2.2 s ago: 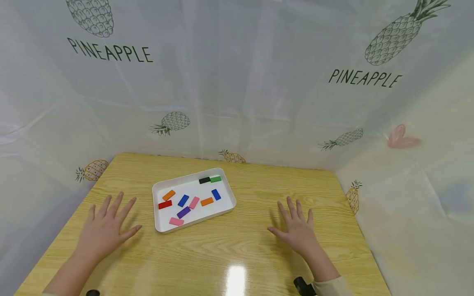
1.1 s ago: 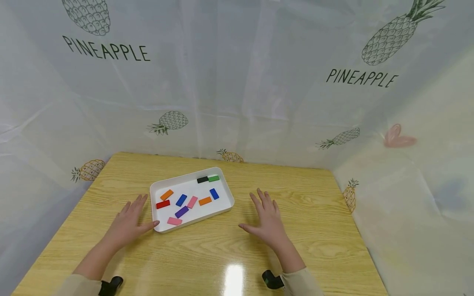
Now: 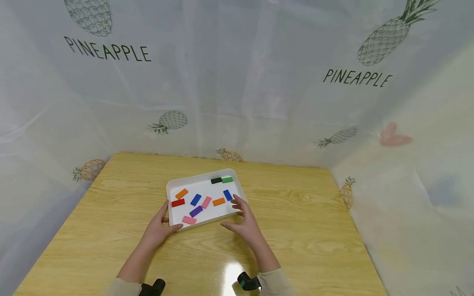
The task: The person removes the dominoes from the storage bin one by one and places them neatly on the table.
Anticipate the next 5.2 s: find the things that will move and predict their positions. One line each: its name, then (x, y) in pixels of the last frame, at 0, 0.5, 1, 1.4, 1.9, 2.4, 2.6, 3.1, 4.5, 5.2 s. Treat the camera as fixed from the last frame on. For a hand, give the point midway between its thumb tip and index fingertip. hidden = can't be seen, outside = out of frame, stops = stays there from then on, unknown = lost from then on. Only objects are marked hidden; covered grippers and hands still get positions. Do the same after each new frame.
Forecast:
white plastic tray: (207, 199) (217, 199) stops
pink domino: (207, 202) (207, 202) (207, 202) (207, 202) (207, 202) (207, 202) (220, 203) (223, 204) (235, 200) (252, 206)
left hand: (172, 215) (182, 212) stops
right hand: (227, 211) (236, 208) (225, 203) (220, 202) (217, 206) (215, 206) (215, 207) (215, 209) (229, 202) (249, 208)

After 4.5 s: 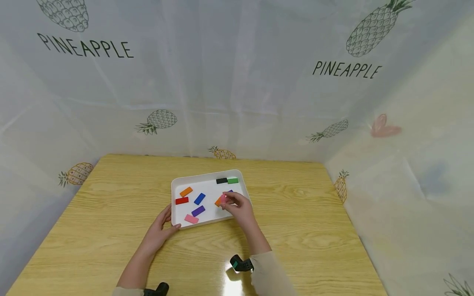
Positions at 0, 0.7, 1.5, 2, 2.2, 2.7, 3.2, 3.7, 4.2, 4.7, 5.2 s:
pink domino: (223, 199) (244, 206) (260, 210) stops
right hand: (222, 202) (243, 207) (260, 212) (262, 214) (262, 213) (260, 212) (259, 213) (262, 206) (249, 199) (240, 196) (234, 196)

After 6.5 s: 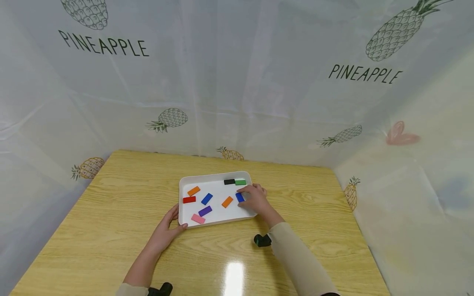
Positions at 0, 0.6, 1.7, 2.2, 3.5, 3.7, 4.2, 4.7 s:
blue domino: (240, 197) (245, 200) (270, 206) (276, 211) (276, 214) stops
right hand: (238, 200) (243, 204) (268, 210) (274, 213) (273, 215) (273, 216) (274, 215) (264, 205)

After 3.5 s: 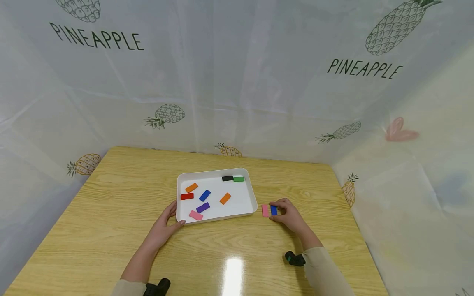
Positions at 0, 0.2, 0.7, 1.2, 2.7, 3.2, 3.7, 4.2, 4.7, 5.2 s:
right hand: (271, 212) (271, 213) (272, 212) (261, 202) (225, 204) (225, 204) (227, 206) (227, 207) (229, 202) (234, 195)

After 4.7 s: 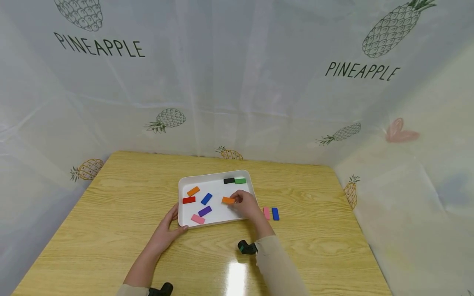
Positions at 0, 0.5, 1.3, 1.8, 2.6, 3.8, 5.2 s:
orange domino: (229, 201) (232, 194) (248, 201) (261, 206) (276, 209) (284, 213) (284, 213)
right hand: (230, 205) (235, 197) (249, 203) (261, 205) (279, 210) (286, 216) (284, 216)

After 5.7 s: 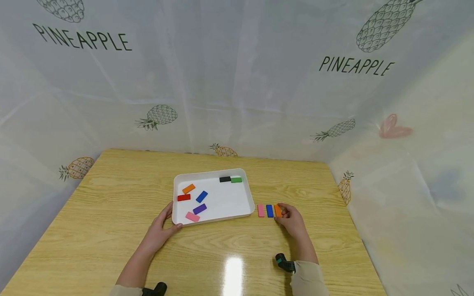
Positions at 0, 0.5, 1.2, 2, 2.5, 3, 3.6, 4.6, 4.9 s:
purple domino: (200, 209) (200, 209) (200, 209) (200, 209) (200, 209) (199, 208) (200, 210) (204, 200) (212, 192)
right hand: (278, 213) (279, 213) (230, 214) (203, 210) (200, 211) (200, 212) (201, 215) (205, 202) (213, 195)

